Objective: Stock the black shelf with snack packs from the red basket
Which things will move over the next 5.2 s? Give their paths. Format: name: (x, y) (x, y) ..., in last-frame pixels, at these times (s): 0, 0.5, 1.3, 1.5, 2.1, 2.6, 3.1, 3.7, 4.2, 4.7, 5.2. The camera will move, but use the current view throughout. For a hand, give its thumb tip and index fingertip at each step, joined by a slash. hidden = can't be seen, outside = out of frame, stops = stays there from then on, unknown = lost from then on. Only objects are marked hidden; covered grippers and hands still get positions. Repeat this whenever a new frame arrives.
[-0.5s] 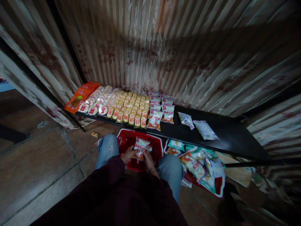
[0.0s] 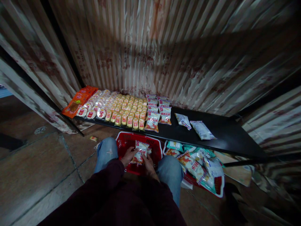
white snack pack with striped edges: (141, 152) (138, 153) (141, 154) (141, 154) (138, 153) (135, 152) (135, 152) (134, 153) (136, 153) (140, 155) (139, 154)

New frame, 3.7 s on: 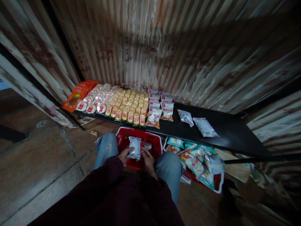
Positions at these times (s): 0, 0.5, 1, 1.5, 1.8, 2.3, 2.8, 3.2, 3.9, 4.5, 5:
white snack pack with striped edges: (135, 148) (137, 148) (140, 151) (140, 149) (140, 147) (141, 145) (144, 145) (146, 144) (158, 136) (166, 132) (170, 128)
left hand: (135, 147)/(136, 147) (135, 147)/(137, 149) (135, 150)/(136, 148) (137, 151)/(136, 151) (138, 150)/(136, 149) (140, 150)/(137, 147) (142, 151)/(139, 146) (144, 148)/(143, 145) (153, 141)/(152, 136) (159, 137)/(158, 134) (162, 134)/(162, 130)
right hand: (142, 151)/(142, 148) (141, 152)/(140, 151) (140, 151)/(140, 148) (141, 151)/(140, 148) (144, 150)/(142, 147) (143, 150)/(143, 145) (147, 149)/(145, 146) (150, 148)/(149, 142) (161, 141)/(160, 137) (170, 137)/(166, 136) (173, 133)/(170, 132)

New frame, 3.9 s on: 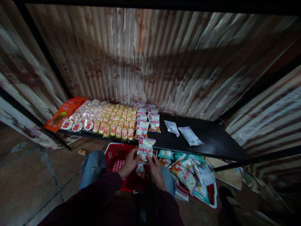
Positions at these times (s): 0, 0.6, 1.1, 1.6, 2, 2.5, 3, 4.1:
white snack pack with striped edges: (145, 150) (153, 145) (156, 140) (160, 135) (159, 130) (157, 130) stops
left hand: (141, 155)/(140, 150) (148, 150)/(146, 148) (150, 147)/(150, 143) (154, 147)/(154, 138) (156, 143)/(155, 134) (156, 145)/(153, 134) (157, 147)/(155, 133) (155, 154)/(158, 144)
right hand: (148, 155)/(147, 150) (157, 149)/(154, 149) (160, 145)/(158, 144) (163, 138)/(161, 138) (163, 133)/(162, 132) (160, 133)/(160, 132) unknown

